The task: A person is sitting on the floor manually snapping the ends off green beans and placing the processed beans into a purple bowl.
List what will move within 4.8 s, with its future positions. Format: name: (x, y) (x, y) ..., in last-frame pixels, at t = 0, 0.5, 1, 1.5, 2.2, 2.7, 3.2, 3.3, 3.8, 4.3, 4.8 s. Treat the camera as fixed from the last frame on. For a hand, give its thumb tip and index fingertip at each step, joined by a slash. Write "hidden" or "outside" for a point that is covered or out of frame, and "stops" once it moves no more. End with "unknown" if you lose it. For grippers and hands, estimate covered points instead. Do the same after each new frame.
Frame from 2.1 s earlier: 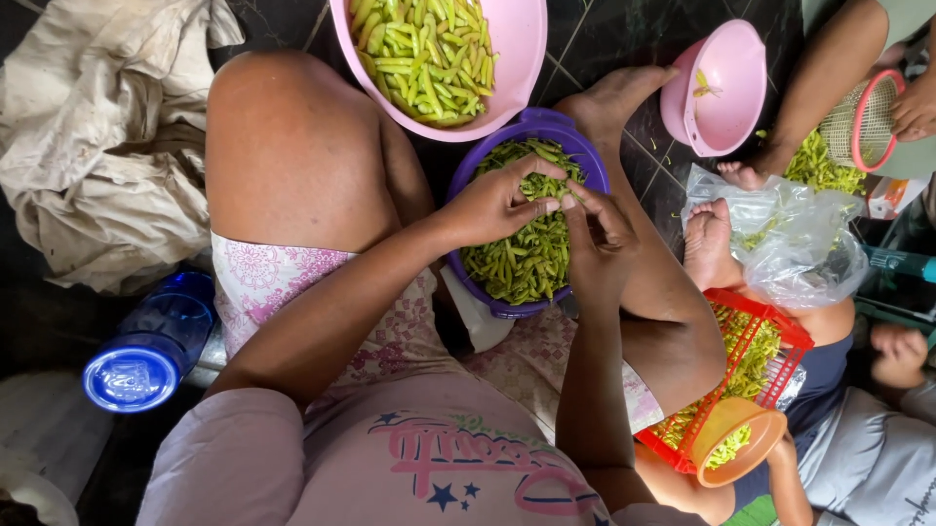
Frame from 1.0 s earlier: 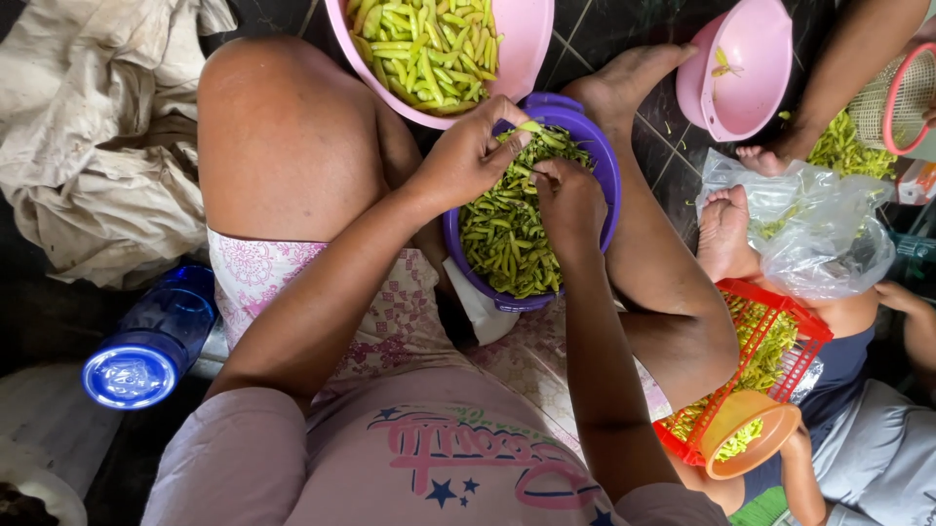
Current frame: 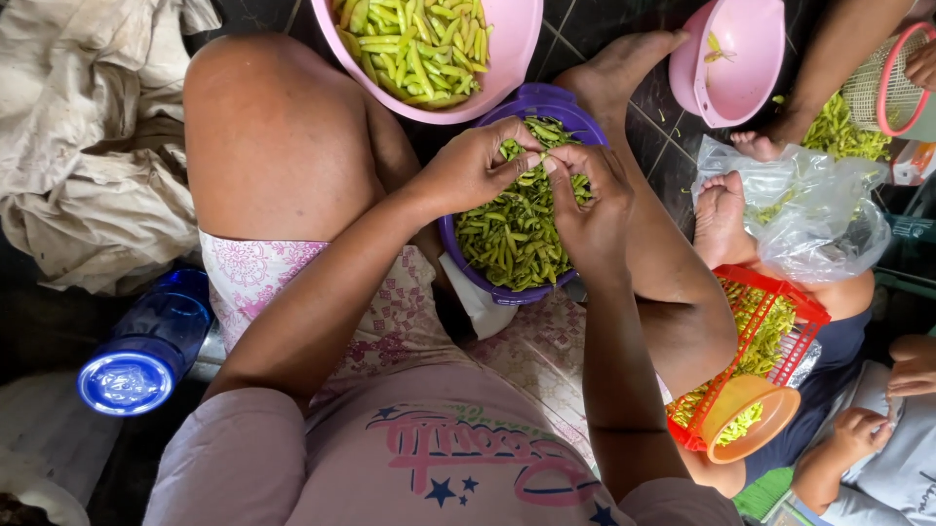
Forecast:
light green pod: hidden hidden hidden hidden (590, 193) (526, 197) (530, 197) (530, 199) (513, 130) hidden hidden
light green pod: hidden hidden hidden hidden hidden hidden hidden hidden hidden (566, 179) (534, 190)
left hand: (531, 157)/(536, 148) (527, 171)/(540, 164) (472, 108)/(492, 70) (461, 120)/(475, 52) (491, 141)/(525, 114) (523, 184)/(536, 176) (516, 193)/(532, 181) (512, 195)/(530, 180) (506, 139)/(520, 127) (479, 108)/(500, 58) (531, 201)/(542, 185)
right hand: (552, 160)/(550, 156) (557, 170)/(552, 165) (577, 243)/(588, 222) (546, 234)/(557, 204) (583, 204)/(610, 179) (549, 188)/(554, 178) (547, 191)/(543, 192) (546, 194)/(537, 197) (571, 180)/(571, 167) (585, 181)/(586, 175) (558, 194)/(557, 186)

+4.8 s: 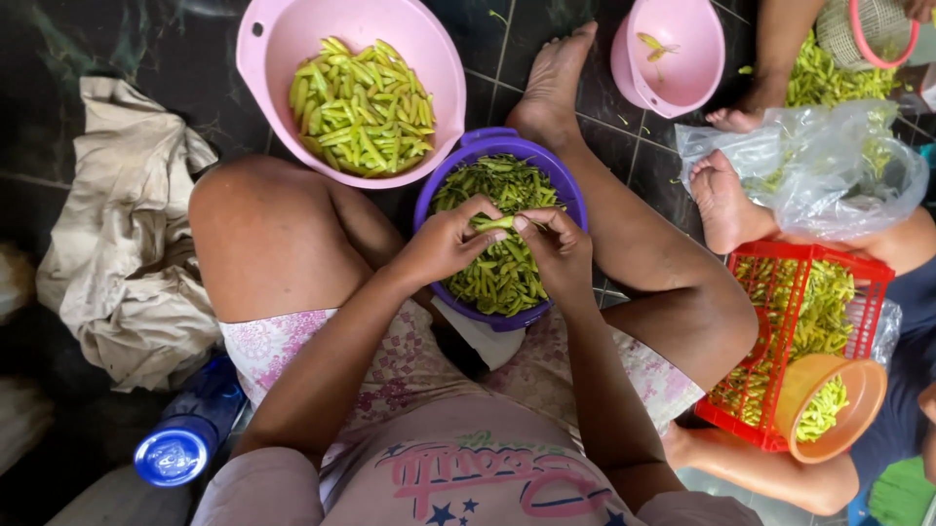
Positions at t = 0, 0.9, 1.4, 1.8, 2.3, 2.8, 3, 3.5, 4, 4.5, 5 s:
light green pod: (496, 224) (465, 199) (480, 247) (475, 254) hidden hidden hidden hidden (471, 250) (468, 234) (461, 227)
left hand: (494, 234)/(500, 217) (470, 212)/(471, 193) (473, 258)/(475, 244) (475, 270)/(475, 258) (476, 252)/(489, 228) (478, 252)/(488, 225) (476, 251)/(485, 228) (471, 264)/(468, 250) (469, 246)/(479, 232) (463, 239)/(472, 225) (463, 233)/(470, 223)
right hand: (519, 222)/(519, 214) (573, 218)/(590, 196) (447, 125)/(438, 111) (415, 109)/(419, 104) (422, 123)/(422, 113) (416, 126)/(416, 109) (419, 123)/(418, 107) (580, 34)/(546, 20) (677, 91)/(688, 72) (518, 261)/(546, 218) (503, 247)/(517, 208)

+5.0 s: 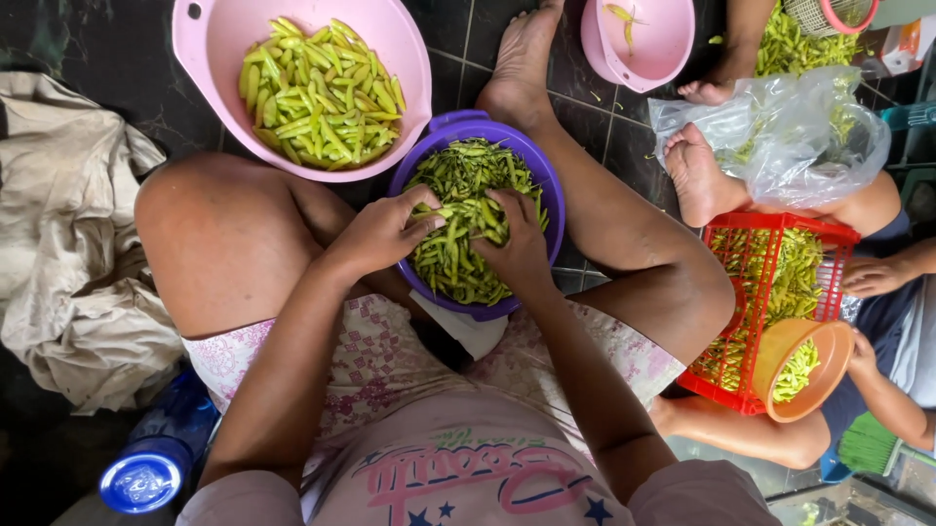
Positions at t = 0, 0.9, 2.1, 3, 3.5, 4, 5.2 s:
light green pod: hidden hidden (467, 220) (430, 202) (436, 196) hidden hidden
left hand: (433, 219)/(439, 208) (326, 138)/(274, 81) (455, 212)/(468, 215) (433, 204)/(441, 199) (435, 205)/(444, 212) (441, 215)/(457, 219) (441, 226)/(456, 208)
right hand: (476, 230)/(488, 188) (511, 207)/(508, 180) (481, 210)/(480, 198) (513, 219)/(518, 191) (462, 221)/(463, 200) (486, 220)/(489, 206) (488, 211)/(481, 217)

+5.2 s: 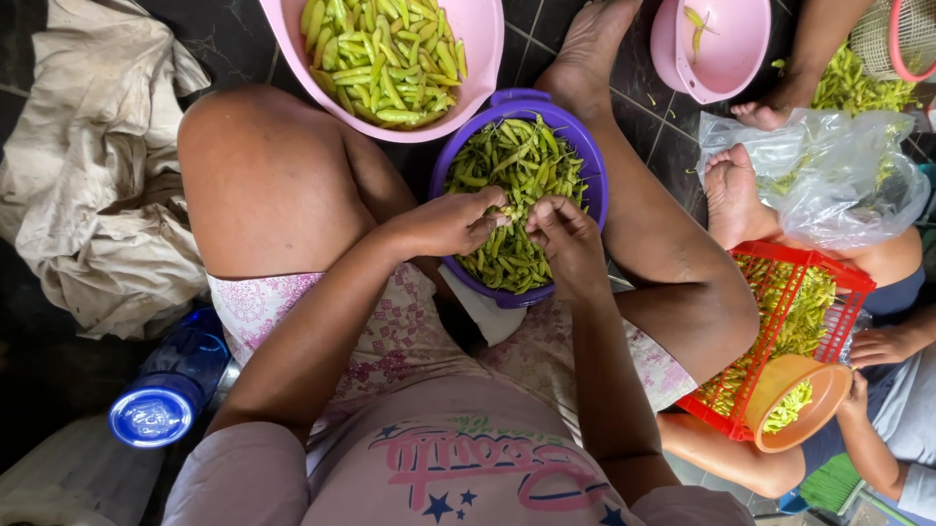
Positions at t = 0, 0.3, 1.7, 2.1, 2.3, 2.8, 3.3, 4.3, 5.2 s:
light green pod: hidden hidden (552, 231) (503, 219) (498, 214) (495, 188) hidden hidden hidden
left hand: (492, 214)/(508, 198) (493, 217)/(509, 195) (476, 202)/(499, 183) (506, 229)/(521, 221) (495, 220)/(505, 210) (492, 196)/(505, 195) (490, 197)/(506, 200) (489, 190)/(502, 186) (483, 186)/(497, 186)
right hand: (542, 207)/(532, 212) (537, 214)/(540, 185) (547, 240)/(544, 227) (508, 246)/(504, 228) (525, 226)/(516, 211) (535, 195)/(532, 199) (522, 215)/(529, 207) (583, 178)/(583, 164) (590, 226)/(589, 204)

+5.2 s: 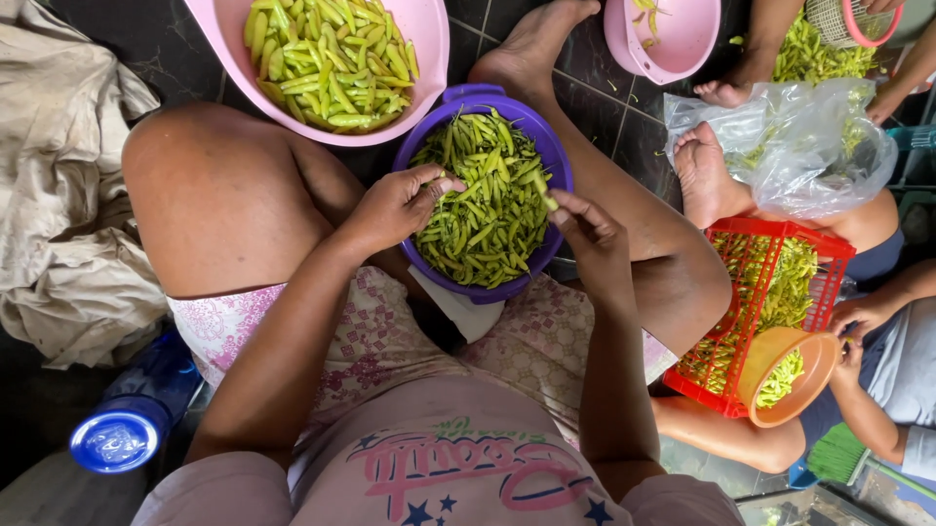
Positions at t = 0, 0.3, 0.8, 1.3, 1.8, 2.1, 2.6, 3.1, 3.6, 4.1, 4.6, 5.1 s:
light green pod: (546, 196) (513, 202) (455, 213) (434, 174) hidden hidden hidden hidden hidden hidden hidden hidden
plump yellow-green pod: hidden hidden hidden hidden (516, 168) (480, 187) (474, 184) (464, 197) (388, 106) hidden hidden hidden
slender green pod: hidden hidden hidden hidden hidden hidden hidden hidden hidden (548, 165) (455, 158) (450, 151)
left hand: (442, 181)/(459, 179) (451, 186)/(469, 191) (455, 189)/(469, 194) (421, 154)/(450, 161) (340, 97)/(305, 37) (445, 162)/(465, 133) (464, 179)/(480, 172) (450, 177)/(477, 176) (365, 101)/(393, 71) (391, 115)/(367, 51) (444, 148)/(463, 138) (446, 150)/(464, 144)
right hand: (556, 212)/(555, 190) (500, 212)/(498, 192) (459, 226)/(456, 221) (513, 199)/(512, 186) (510, 188)/(522, 178) (480, 203)/(489, 185) (488, 199)/(485, 184) (479, 215)/(474, 210) (501, 117)/(500, 107) (573, 161)/(575, 149) (465, 167)/(468, 152) (471, 168)/(470, 159)

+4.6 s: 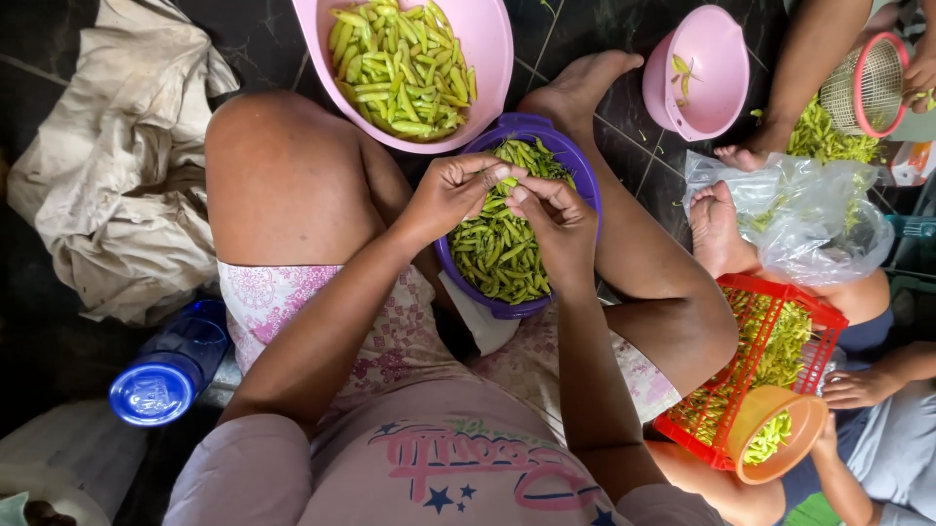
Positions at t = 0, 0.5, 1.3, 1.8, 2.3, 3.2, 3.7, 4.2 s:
slender green pod: (509, 183) (505, 176) (464, 142) (461, 141) (468, 143) (469, 159) (479, 156) (470, 155)
withered yellowish pod: hidden hidden hidden hidden hidden (544, 267) (715, 100) (715, 100)
left hand: (501, 173)/(518, 167) (504, 174)/(519, 172) (476, 146)/(498, 138) (470, 144)/(493, 139) (481, 147)/(499, 149) (472, 150)/(488, 156) (483, 150)/(497, 160) (476, 153)/(490, 159)
right hand: (517, 192)/(521, 180) (520, 194)/(520, 187) (462, 241)/(455, 237) (484, 231)/(484, 218) (505, 288)/(506, 276) (560, 278)/(560, 277) (684, 185)/(673, 171) (599, 265)/(602, 247)

